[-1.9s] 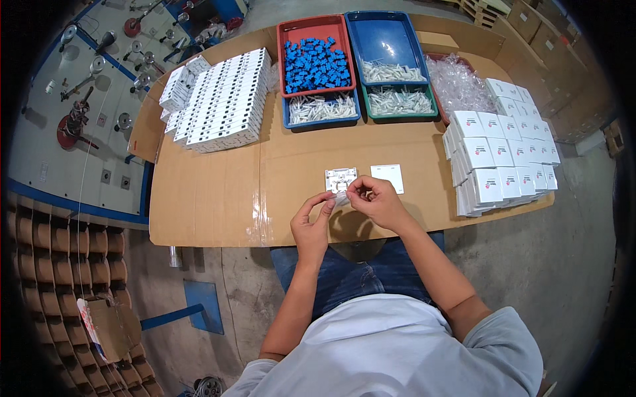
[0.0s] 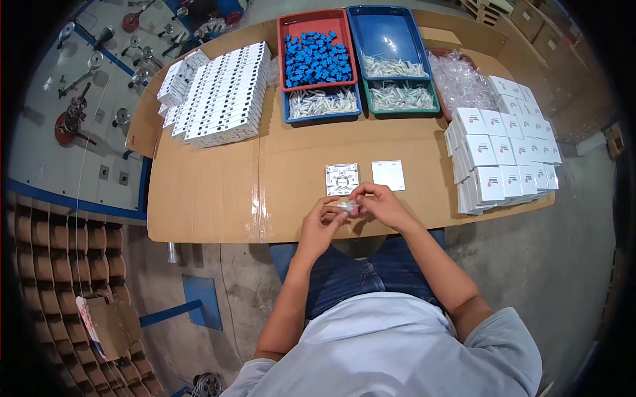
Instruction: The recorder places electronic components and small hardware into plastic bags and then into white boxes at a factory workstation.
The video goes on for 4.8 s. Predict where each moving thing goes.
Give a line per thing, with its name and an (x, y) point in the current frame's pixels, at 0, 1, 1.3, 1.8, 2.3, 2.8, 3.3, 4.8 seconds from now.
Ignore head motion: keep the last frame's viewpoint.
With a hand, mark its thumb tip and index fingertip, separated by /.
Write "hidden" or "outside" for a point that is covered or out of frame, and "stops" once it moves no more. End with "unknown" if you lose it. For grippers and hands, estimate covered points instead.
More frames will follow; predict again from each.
small clear plastic bag of hardware: (347, 207) (343, 184) (344, 183) (347, 185) (347, 189) (352, 185) (350, 188) (340, 187)
small blue connector: hidden hidden hidden hidden hidden (340, 36) (347, 102) (340, 172)
left hand: (341, 210)/(339, 204) (336, 190)/(336, 182) (342, 198)/(346, 184) (346, 204)/(348, 191) (348, 206)/(345, 194) (352, 205)/(351, 192) (349, 206)/(350, 195) (346, 201)/(346, 190)
right hand: (357, 199)/(351, 198) (351, 186)/(350, 184) (354, 183)/(354, 181) (357, 173)/(356, 173) (342, 45)/(338, 41) (346, 36)/(340, 30) (361, 99)/(350, 98) (343, 177)/(344, 166)

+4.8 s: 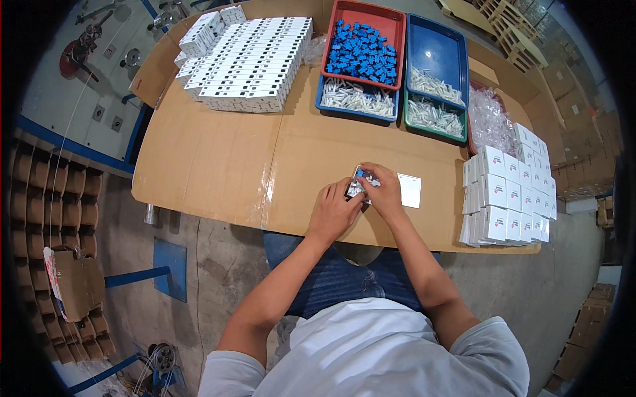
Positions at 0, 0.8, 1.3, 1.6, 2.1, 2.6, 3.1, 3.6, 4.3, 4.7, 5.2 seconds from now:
small clear plastic bag of hardware: (357, 189) (356, 187) (367, 188) (368, 187) (367, 185) (366, 188) (378, 211) (376, 213) hidden hidden hidden
white plastic box base: (362, 186) (359, 183) (367, 186) (369, 186) (367, 183) (366, 188) (378, 211) (377, 212) (357, 212) stops
white square box lid: (408, 191) (408, 191) (402, 189) (412, 188) (415, 188) (406, 184) (416, 184) (435, 184) (382, 215) (378, 214) (375, 215)
small blue connector: (360, 174) (359, 170) (360, 170) (362, 171) (357, 168) (358, 172) (372, 193) (365, 194) (356, 198) hidden hidden
left hand: (360, 205)/(363, 193) (359, 204)/(361, 194) (359, 203)/(361, 191) (365, 198)/(363, 191) (362, 190)/(359, 186) (361, 193)/(346, 178) (370, 217)/(357, 198) (373, 212)/(376, 204) (353, 191)/(377, 190) (347, 191)/(375, 194) (348, 191)/(377, 195)
right hand: (361, 179)/(365, 168) (364, 179)/(365, 171) (402, 196)/(417, 187) (414, 185)/(424, 177) (424, 181)/(421, 176) (423, 180)/(406, 174) (436, 177)/(410, 168) (456, 182)/(427, 166) (375, 238)/(378, 193) (374, 237)/(371, 199) (372, 239)/(367, 205)

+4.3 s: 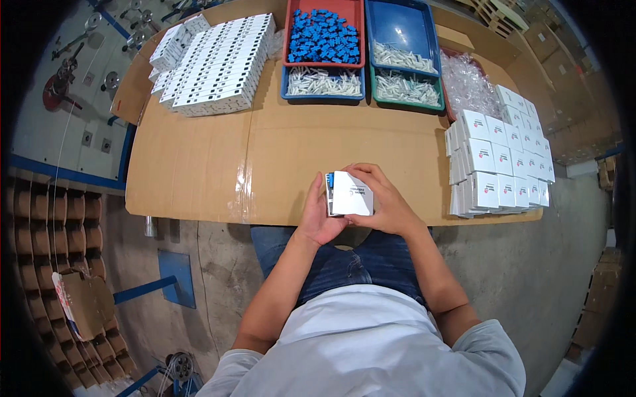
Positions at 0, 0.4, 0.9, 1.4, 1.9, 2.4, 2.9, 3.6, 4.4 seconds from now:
white plastic box base: (331, 195) (330, 193) (329, 196) (345, 179) (361, 205) (340, 177) (356, 160) (230, 30) (205, 21)
white square box lid: (353, 194) (349, 193) (348, 195) (349, 197) (369, 211) (347, 189) (279, 92) (223, 22) (200, 17)
left hand: (326, 175)/(351, 170) (320, 175)/(350, 175) (321, 175)/(352, 176) (340, 190)/(342, 182) (367, 219)/(355, 201) (336, 187)/(341, 184) (294, 179)/(294, 170) (247, 177)/(238, 174) (255, 182)/(244, 180)
right hand: (351, 219)/(348, 172) (351, 219)/(341, 180) (350, 221)/(338, 186) (370, 178)/(372, 161) (398, 161)/(379, 189) (370, 162)/(374, 166) (359, 155)/(353, 158) (235, 31)/(242, 27) (212, 21)/(220, 16)

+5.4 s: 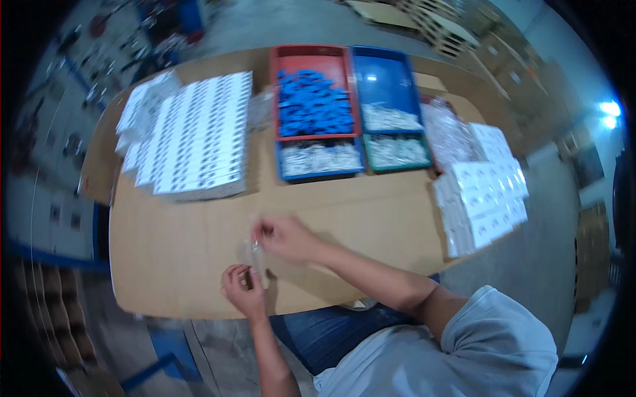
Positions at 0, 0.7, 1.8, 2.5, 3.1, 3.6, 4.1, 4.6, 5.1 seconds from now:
white plastic box base: hidden hidden (507, 168) (509, 232) (437, 254) (411, 268) (419, 271) stops
clear plastic wrapper: (257, 260) (499, 197) hidden hidden hidden hidden hidden hidden hidden
white square box lid: hidden hidden (511, 164) (512, 233) (439, 246) (412, 260) (418, 269) stops
left hand: (255, 272)/(248, 270) (233, 261)/(229, 261) (245, 273)/(228, 262) (417, 244)/(414, 233) (433, 261)/(416, 224) (399, 254)/(405, 248) (409, 260)/(411, 254) (410, 261)/(414, 254) (405, 260)/(410, 254)
right hand: (257, 236)/(256, 238) (514, 172)/(514, 170) (515, 161)/(513, 168) (520, 217)/(510, 206) (439, 264)/(438, 231) (409, 291)/(414, 253) (417, 297)/(416, 248) (426, 297)/(417, 251) (433, 289)/(418, 249)

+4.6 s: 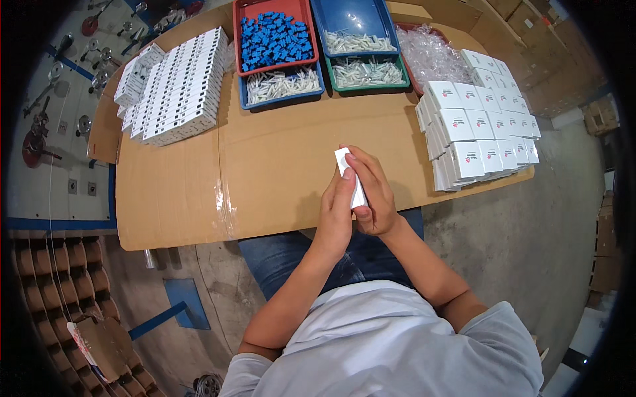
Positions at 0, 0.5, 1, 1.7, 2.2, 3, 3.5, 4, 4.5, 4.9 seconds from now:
white plastic box base: (348, 178) (346, 176) (335, 173) (335, 182) (313, 184) (307, 167) stops
white square box lid: (359, 186) (358, 180) (347, 178) (347, 183) (382, 154) (354, 152) (361, 157) stops
small clear plastic bag: hidden hidden hidden hidden hidden hidden hidden hidden (454, 47) (446, 59)
left hand: (344, 170)/(361, 167) (340, 169)/(356, 167) (311, 176)/(316, 147) (326, 177)/(349, 172) (289, 177)/(320, 166) (328, 180)/(285, 153) (322, 183)/(281, 157) (321, 184)/(284, 160) (317, 180)/(281, 157) (318, 169)/(300, 152)
right hand: (355, 212)/(347, 156) (364, 202)/(349, 153) (335, 197)/(335, 152) (341, 205)/(334, 166) (405, 146)/(384, 127) (361, 175)/(360, 160) (396, 134)/(396, 125) (433, 69)/(425, 63) (454, 50)/(452, 45) (452, 66)/(446, 48)

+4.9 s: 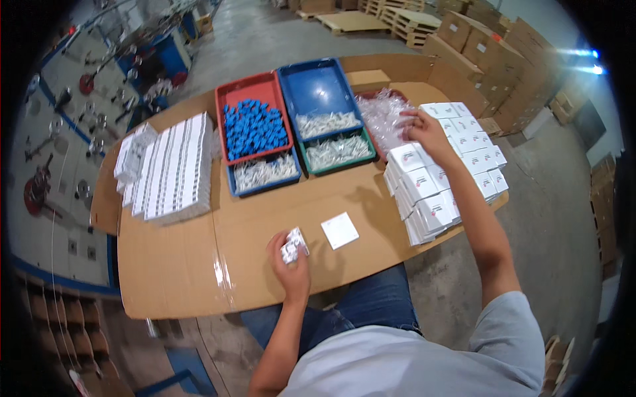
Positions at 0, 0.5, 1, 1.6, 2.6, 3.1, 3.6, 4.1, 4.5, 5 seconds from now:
small clear plastic bag: (401, 126) (336, 236) (322, 241) (322, 252) (324, 265) (278, 262) stops
white wall plug with screw: hidden hidden hidden hidden hidden hidden hidden (282, 158) (285, 251) (283, 253)
left hand: (302, 246)/(285, 233) (323, 237)/(327, 237) (320, 245)/(324, 242) (320, 251)/(317, 241) (326, 272)/(322, 257) (288, 260)/(276, 251) (293, 259)/(276, 251) (292, 259)/(275, 250) stops
right hand: (407, 132)/(401, 115) (348, 226)/(347, 212) (331, 255)/(330, 244) (334, 252)/(330, 248) (330, 265)/(328, 264) (291, 174)/(294, 172) (285, 163)/(285, 161) (285, 158)/(286, 156) (287, 248)/(286, 245) (290, 252)/(290, 250)

